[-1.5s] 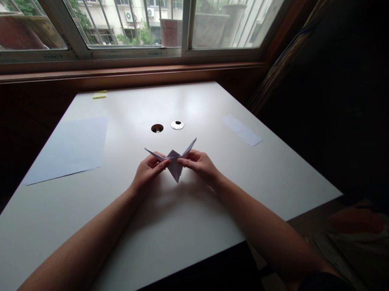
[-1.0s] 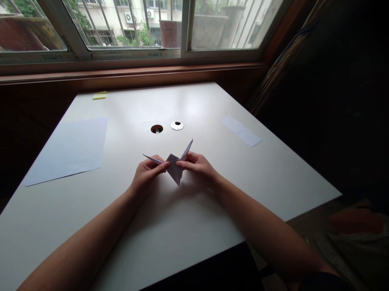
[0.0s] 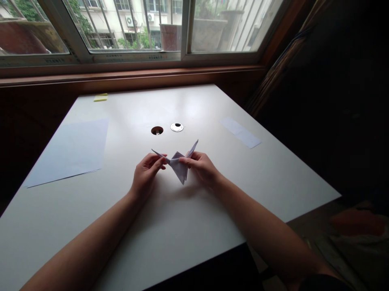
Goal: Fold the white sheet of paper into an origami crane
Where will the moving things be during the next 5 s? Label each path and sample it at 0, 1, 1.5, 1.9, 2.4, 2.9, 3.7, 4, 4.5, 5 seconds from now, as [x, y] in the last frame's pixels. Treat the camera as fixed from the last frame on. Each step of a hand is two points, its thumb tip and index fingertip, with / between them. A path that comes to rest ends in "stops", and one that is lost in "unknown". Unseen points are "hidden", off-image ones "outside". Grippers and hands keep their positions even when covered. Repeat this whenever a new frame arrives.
left hand: [164, 160]/[165, 160] [162, 159]/[162, 157] [157, 154]/[163, 157] [164, 158]/[167, 154] [166, 160]/[165, 152] [164, 159]/[164, 153] [166, 161]/[166, 162] [165, 163]/[164, 167] [164, 159]/[166, 161] [162, 159]/[161, 165]
right hand: [181, 160]/[180, 161] [183, 160]/[183, 163] [184, 158]/[186, 160] [186, 158]/[188, 160] [186, 159]/[189, 161] [185, 161]/[189, 163] [185, 162]/[189, 165] [184, 164]/[187, 165] [185, 159]/[188, 162] [183, 162]/[185, 164]

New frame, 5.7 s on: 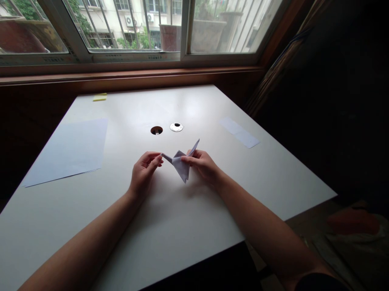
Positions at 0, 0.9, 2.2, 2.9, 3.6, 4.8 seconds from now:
white origami paper crane: [181, 164] [181, 162] [169, 165] [169, 165] [170, 162] [177, 159]
left hand: [161, 157]/[162, 156] [162, 159]/[163, 155] [165, 162]/[166, 163] [166, 163]/[167, 162] [164, 159]/[165, 161] [173, 170]/[174, 162]
right hand: [183, 159]/[185, 161] [183, 157]/[184, 160] [195, 144]/[188, 147] [186, 153]/[185, 153] [184, 154]/[185, 156] [181, 162]/[178, 157]

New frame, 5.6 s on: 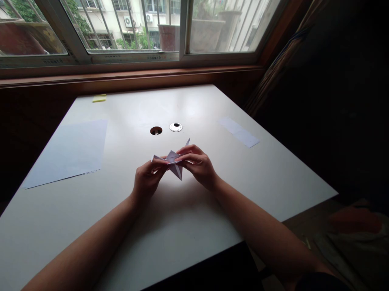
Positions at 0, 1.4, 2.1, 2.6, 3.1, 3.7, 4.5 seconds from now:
left hand: [168, 169]/[168, 165] [169, 169]/[165, 168] [169, 165]/[154, 159] [169, 168]/[161, 161] [164, 166]/[166, 162] [167, 167]/[168, 165] [170, 168]/[169, 166]
right hand: [179, 163]/[176, 161] [175, 166]/[175, 152] [175, 165]/[176, 148] [178, 164]/[177, 155] [180, 167]/[181, 156] [179, 170]/[178, 153] [179, 169]/[176, 163]

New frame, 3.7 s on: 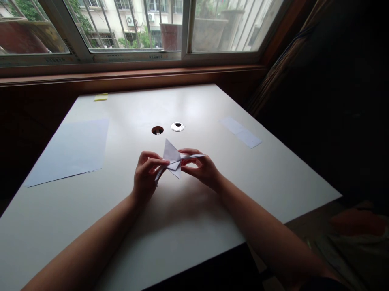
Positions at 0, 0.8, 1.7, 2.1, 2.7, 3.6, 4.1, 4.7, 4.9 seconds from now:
white origami paper crane: [173, 161] [175, 158] [174, 159] [173, 163] [177, 164] [179, 173] [179, 169] [178, 158] [177, 158]
left hand: [169, 167]/[169, 164] [171, 168]/[171, 166] [174, 166]/[167, 168] [171, 166]/[169, 154] [160, 166]/[163, 149] [174, 171]/[171, 166] [175, 170]/[172, 166] [176, 171]/[169, 161] [175, 168]/[171, 164]
right hand: [181, 170]/[179, 153] [180, 169]/[177, 163] [179, 162]/[179, 158] [178, 163]/[175, 161] [183, 160]/[178, 156] [182, 166]/[178, 163] [182, 169]/[179, 161] [185, 160]/[185, 154] [184, 161]/[184, 154]

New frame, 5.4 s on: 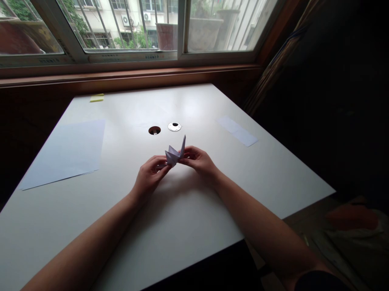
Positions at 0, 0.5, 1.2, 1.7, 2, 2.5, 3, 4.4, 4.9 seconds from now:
left hand: [172, 167]/[172, 163] [170, 166]/[172, 166] [171, 166]/[171, 165] [169, 165]/[167, 164] [170, 166]/[166, 165] [168, 163]/[163, 161] [166, 164]/[164, 163] [163, 164]/[168, 155] [161, 163]/[165, 149]
right hand: [180, 161]/[179, 154] [179, 162]/[176, 153] [178, 165]/[174, 159] [178, 163]/[179, 155] [177, 163]/[175, 157] [176, 163]/[172, 156] stops

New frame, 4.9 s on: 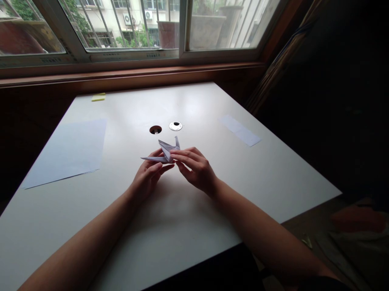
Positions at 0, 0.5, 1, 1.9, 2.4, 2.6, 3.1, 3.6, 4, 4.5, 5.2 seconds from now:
left hand: [161, 163]/[166, 149] [168, 164]/[164, 153] [166, 165]/[144, 143] [170, 173]/[167, 171] [170, 171]/[164, 170] [170, 169]/[165, 170] [170, 169]/[165, 168] [171, 168]/[163, 162] [170, 167]/[162, 162] [170, 169]/[161, 161] [170, 169]/[166, 167]
right hand: [179, 164]/[170, 157] [177, 165]/[171, 163] [177, 165]/[177, 164] [178, 161]/[181, 163] [178, 161]/[181, 165] [177, 161]/[182, 165] [176, 161]/[181, 165] [176, 162]/[182, 164] stops

